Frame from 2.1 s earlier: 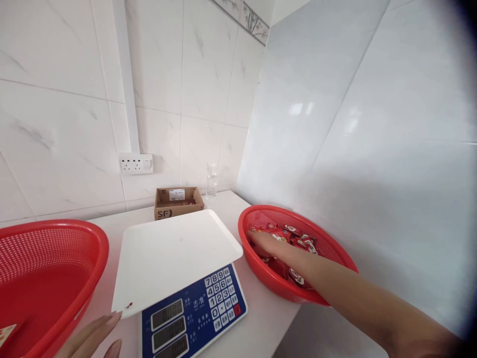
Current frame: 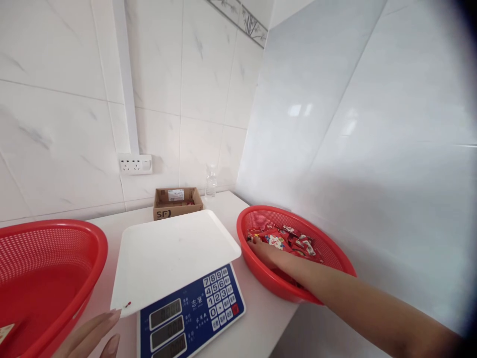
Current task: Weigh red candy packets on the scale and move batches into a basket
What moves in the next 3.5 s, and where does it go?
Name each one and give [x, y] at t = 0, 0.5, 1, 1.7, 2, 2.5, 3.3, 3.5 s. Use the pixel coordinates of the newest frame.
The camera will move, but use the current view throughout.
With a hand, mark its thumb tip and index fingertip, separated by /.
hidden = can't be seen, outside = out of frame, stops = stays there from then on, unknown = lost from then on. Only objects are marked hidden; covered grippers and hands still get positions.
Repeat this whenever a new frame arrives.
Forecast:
large red and yellow candy packet: hidden hidden [247, 214] [178, 252] [175, 252] [165, 257] stops
small red candy packet: hidden hidden [263, 206] [204, 239] [196, 240] [198, 251] [187, 271] [189, 265]
right hand: [251, 256]/[245, 250] [260, 255]/[252, 247] [253, 210]/[255, 207] [193, 249]/[199, 242] [185, 253]/[195, 249] [193, 262]/[192, 242] [187, 262]/[182, 257] [200, 259]/[190, 250]

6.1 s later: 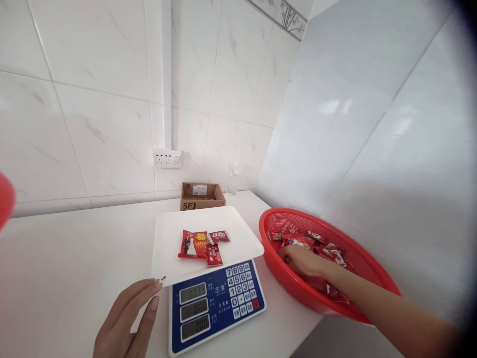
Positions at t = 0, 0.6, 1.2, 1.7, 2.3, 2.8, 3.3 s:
small dark red candy packet: hidden hidden [220, 229] [214, 233] [210, 234] [210, 232] [209, 230]

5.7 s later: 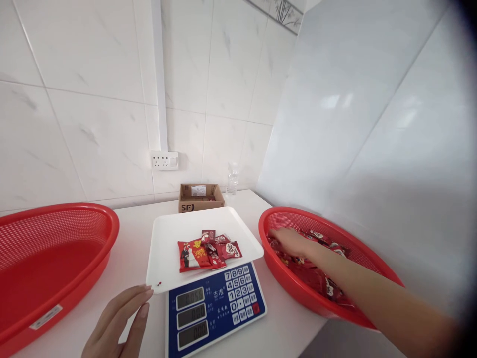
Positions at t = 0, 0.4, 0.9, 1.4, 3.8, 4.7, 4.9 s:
left hand: [141, 311]/[150, 296] [142, 311]/[151, 297] [141, 310]/[151, 297] [143, 292]/[148, 280] unknown
right hand: [276, 244]/[271, 240] [281, 238]/[277, 234] [278, 244]/[272, 239] [282, 271]/[276, 257] stops

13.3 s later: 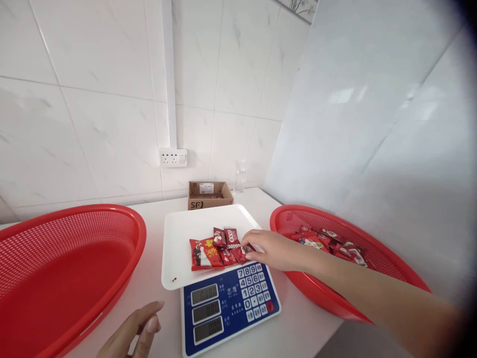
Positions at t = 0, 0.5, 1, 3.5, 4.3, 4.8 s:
red Coco candy packet: [232, 237] [232, 237] [232, 237] [232, 237] [219, 216] hidden
dark red candy packet with white oval: [244, 251] [256, 249] stops
small dark red candy packet: [219, 238] [219, 238] [219, 238] [224, 240] [216, 211] [118, 294]
right hand: [246, 255]/[242, 252] [243, 227]/[249, 236] [256, 221]/[253, 226] [312, 286]/[297, 267] stops

